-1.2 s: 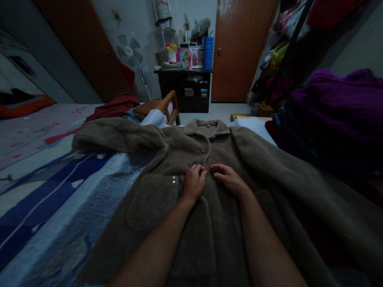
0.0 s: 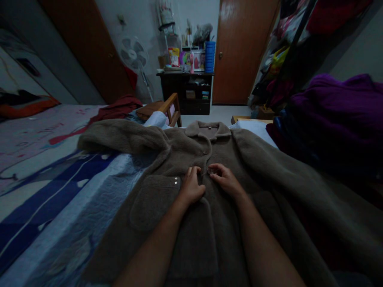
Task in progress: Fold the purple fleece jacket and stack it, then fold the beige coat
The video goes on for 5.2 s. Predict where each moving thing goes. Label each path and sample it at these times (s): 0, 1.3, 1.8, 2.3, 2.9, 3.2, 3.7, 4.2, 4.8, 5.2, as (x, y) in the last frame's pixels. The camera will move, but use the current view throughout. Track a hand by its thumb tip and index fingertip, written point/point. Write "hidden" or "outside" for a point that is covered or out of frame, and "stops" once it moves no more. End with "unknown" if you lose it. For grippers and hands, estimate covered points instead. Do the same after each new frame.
left hand: (201, 186)/(202, 173) (200, 177)/(208, 171) (204, 174)/(209, 171) (205, 174)/(208, 169) (205, 175)/(209, 172) (207, 175)/(209, 174) (205, 174)/(208, 175) (207, 174)/(210, 179) (208, 176)/(207, 176) (203, 176)/(207, 169)
right hand: (210, 175)/(209, 167) (207, 172)/(203, 173) (210, 172)/(204, 174) (210, 173)/(204, 174) (211, 171)/(212, 170) (211, 173)/(212, 167) (212, 173)/(212, 165) (210, 171)/(213, 165) stops

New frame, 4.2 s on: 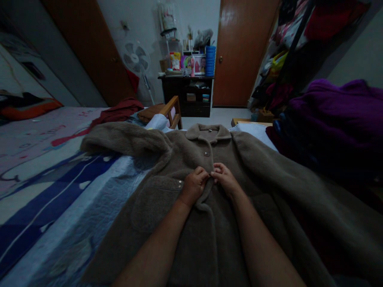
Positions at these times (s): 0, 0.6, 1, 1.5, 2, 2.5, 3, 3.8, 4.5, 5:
beige fleece coat: (209, 187) (209, 187) (210, 188) (209, 187) (208, 194) (207, 199) (209, 200) (209, 195) stops
left hand: (208, 177)/(210, 181) (208, 178)/(207, 178) (203, 178)/(207, 172) (199, 182)/(202, 175) outside/(195, 234) (170, 243)/(183, 233) (165, 254)/(173, 253) (201, 210)/(207, 208) (200, 210)/(204, 207) (202, 213)/(205, 210)
right hand: (211, 174)/(214, 167) (211, 172)/(214, 166) (212, 171)/(215, 165) (215, 174)/(212, 171) (213, 191)/(211, 186) (216, 225)/(205, 215) (210, 225)/(205, 212) (210, 211)/(206, 210) (207, 208)/(202, 212) (206, 204)/(210, 211)

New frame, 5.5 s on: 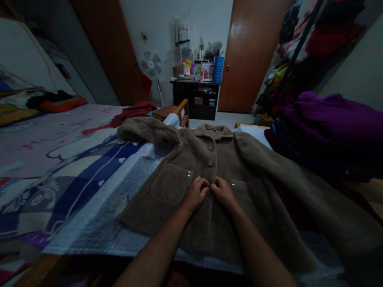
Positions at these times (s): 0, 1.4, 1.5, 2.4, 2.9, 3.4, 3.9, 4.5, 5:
left hand: (207, 188)/(209, 188) (209, 193)/(210, 188) (209, 194)/(211, 190) (167, 175)/(160, 166) (160, 168)/(161, 160) (194, 165)/(198, 161) (210, 150)/(209, 150) (207, 146)/(208, 142) (194, 142)/(189, 137)
right hand: (213, 185)/(214, 187) (213, 186)/(215, 183) (213, 185)/(214, 179) unknown

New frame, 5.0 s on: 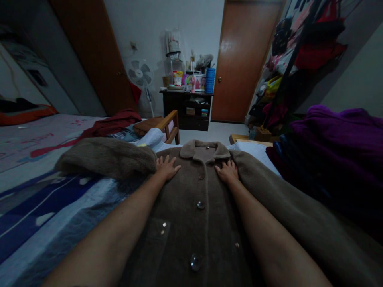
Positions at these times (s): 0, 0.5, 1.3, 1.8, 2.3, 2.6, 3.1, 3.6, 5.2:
beige fleece coat: (203, 211) (203, 214) (202, 229) (201, 239) (201, 224) (201, 223) (201, 223) (204, 243) (187, 235)
left hand: (180, 166)/(175, 158) (185, 180)/(184, 171) (180, 243)/(183, 219) (154, 235)/(158, 216) (143, 230)/(142, 210) (143, 229)/(143, 209) (143, 228)/(142, 209) (145, 232)/(149, 211) unknown
right hand: (215, 166)/(222, 162) (222, 166)/(223, 163) (222, 221)/(230, 206) (243, 228)/(243, 207) (296, 219)/(304, 209) (299, 209)/(310, 203) (318, 214)/(333, 213) (318, 217)/(308, 209) (225, 247)/(234, 211)

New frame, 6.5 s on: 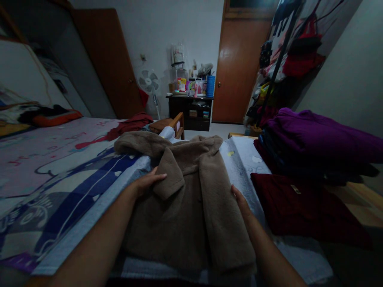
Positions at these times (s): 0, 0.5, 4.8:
left hand: (167, 173)/(166, 166) (176, 176)/(177, 163) (180, 178)/(177, 165)
right hand: (230, 184)/(216, 189) (224, 182)/(212, 186) (202, 176)/(199, 160)

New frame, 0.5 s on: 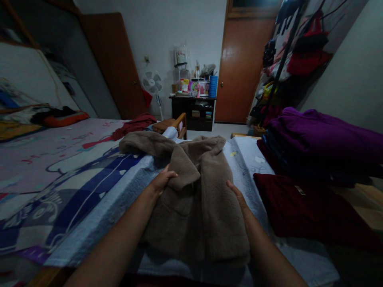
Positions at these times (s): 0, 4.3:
right hand: (226, 182)/(215, 186) (204, 176)/(202, 160)

